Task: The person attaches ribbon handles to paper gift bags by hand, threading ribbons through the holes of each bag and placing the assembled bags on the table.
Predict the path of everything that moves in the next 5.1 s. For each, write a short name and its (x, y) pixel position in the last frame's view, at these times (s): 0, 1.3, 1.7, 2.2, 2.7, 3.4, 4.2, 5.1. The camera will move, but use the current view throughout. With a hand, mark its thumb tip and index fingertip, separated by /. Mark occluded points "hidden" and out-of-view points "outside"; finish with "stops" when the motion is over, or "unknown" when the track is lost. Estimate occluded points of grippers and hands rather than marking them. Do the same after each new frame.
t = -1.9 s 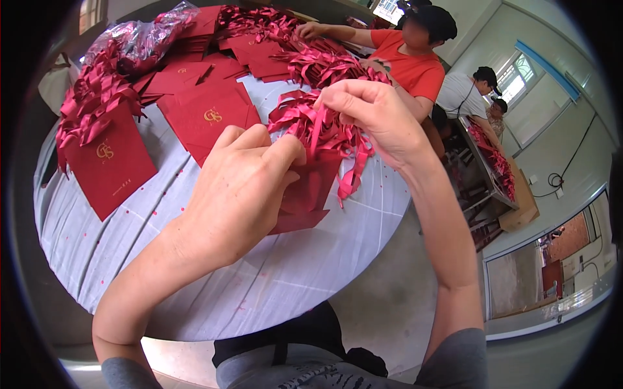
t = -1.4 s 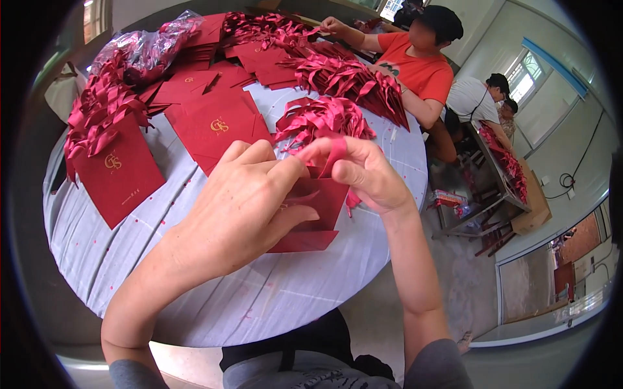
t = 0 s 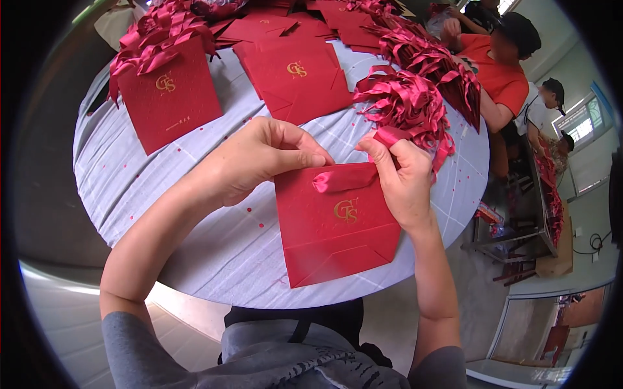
red paper gift bag with gold logo: (336, 224) (369, 245) (351, 250) (336, 227) (311, 227) (309, 230) (307, 232) (307, 238)
pink satin ribbon: (352, 177) (464, 249) (452, 234) (362, 198) (329, 187) (347, 164) (290, 158) (345, 166)
left hand: (322, 160)/(328, 163) (278, 263)/(281, 241) (300, 258)/(279, 250) (304, 104)/(322, 115) (286, 78)/(292, 82) unknown
right hand: (366, 143)/(364, 144) (371, 219)/(391, 190) (368, 205)/(386, 180) (378, 164)/(390, 158) (347, 163)/(348, 159) (341, 157)/(359, 167) (284, 151)/(300, 157) (368, 177)/(372, 180)

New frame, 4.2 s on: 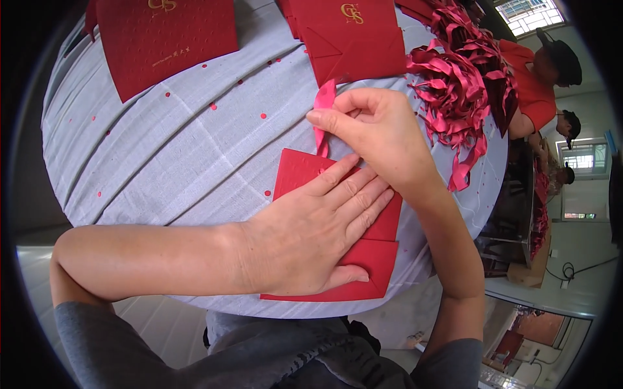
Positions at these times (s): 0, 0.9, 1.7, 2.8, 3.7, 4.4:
red paper gift bag with gold logo: (331, 224) (333, 233) (459, 151) (361, 138) (392, 176) (341, 70)
pink satin ribbon: (323, 122) (395, 148) (535, 49) (337, 31) (379, 54) outside
left hand: (372, 278)/(385, 192) (353, 278)/(387, 212) (375, 317)/(338, 91) (310, 105)/(363, 42) (345, 153)/(373, 116) (249, 17)/outside
right hand: (318, 111)/(335, 122) (412, 165)/(412, 167) (435, 179)/(501, 138) (427, 104)/(438, 85) (437, 158)/(457, 157) (451, 182)/(446, 166)

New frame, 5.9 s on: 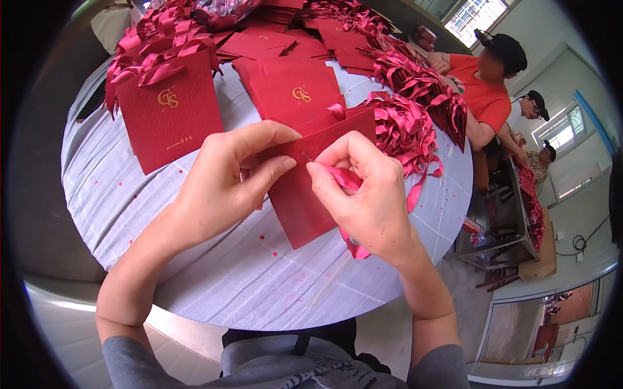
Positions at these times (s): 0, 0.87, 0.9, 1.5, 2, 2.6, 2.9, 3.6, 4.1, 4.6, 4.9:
red paper gift bag with gold logo: (310, 180) (346, 142) (349, 141) (320, 181) (324, 197) (351, 186) (347, 192) (340, 185) (315, 179) (303, 183) (304, 184)
pink satin ribbon: (336, 112) (366, 104) (368, 102) hidden hidden (282, 149) (289, 144) (320, 125) (336, 116) (294, 123) (318, 116)
pink satin ribbon: (348, 185) (358, 196) (354, 194) (352, 170) (353, 222) (342, 222) (335, 217) (325, 205) (318, 184) (318, 182) (327, 178)
left hand: (288, 165)/(292, 145) (301, 179)/(331, 153) (299, 174)/(329, 151) (292, 179)/(314, 135) (298, 178)/(304, 144) (317, 194)/(326, 177) (323, 197)/(324, 175) (312, 187)/(313, 161) (296, 146)/(287, 127) (269, 145)/(266, 132) (296, 135)/(283, 128)
right hand: (316, 167)/(327, 166) (327, 182)/(335, 185) (324, 180)/(332, 183) (341, 174)/(364, 130) (334, 169)/(331, 167) (324, 119)/(324, 132) (316, 62)/(316, 79) (333, 18)/(326, 28) (332, 211)/(328, 204) (382, 224)/(376, 211) (401, 197)/(394, 185)

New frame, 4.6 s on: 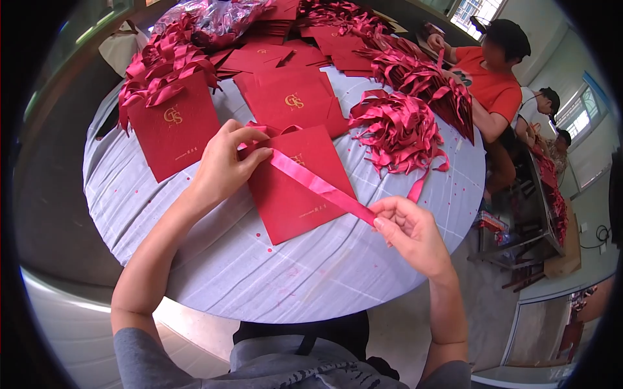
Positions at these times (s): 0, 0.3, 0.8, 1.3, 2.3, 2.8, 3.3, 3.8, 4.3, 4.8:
red paper gift bag with gold logo: (300, 185) (301, 186) (335, 164) (340, 183) (360, 197) (367, 202) (364, 208) (382, 207) (384, 209) (389, 212)
pink satin ribbon: (287, 129) (306, 119) (349, 100) hidden hidden hidden hidden hidden hidden (335, 147)
pink satin ribbon: (311, 182) (319, 177) (362, 172) (344, 181) (371, 206) (416, 197) (413, 192) (406, 196) (387, 186) (394, 154)
left hand: (265, 151)/(263, 140) (289, 140)/(279, 135) (326, 133)/(333, 117) (346, 151)/(365, 130) (361, 174)/(382, 159) (370, 175)/(387, 166) (363, 183)/(387, 166) (366, 196)/(386, 179) (373, 196)/(392, 181) (369, 196)/(381, 190)
right hand: (377, 221)/(371, 208) (391, 191)/(384, 179) (470, 167)/(467, 146) (379, 161)/(388, 143) (393, 177)/(418, 164) (393, 177)/(416, 160) (389, 178)/(404, 157) (404, 170)/(400, 180) (386, 175)/(386, 178) (424, 82)/(407, 83)

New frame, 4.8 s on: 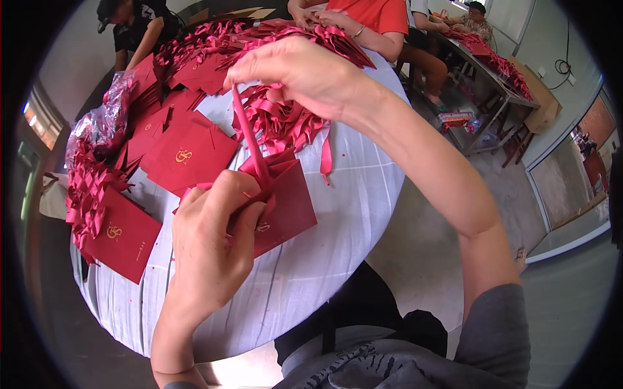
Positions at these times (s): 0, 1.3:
pink satin ribbon: (255, 151) (248, 135)
left hand: (250, 204)/(249, 195) (266, 209)/(260, 204)
right hand: (231, 73)/(225, 84) (237, 152)/(232, 154)

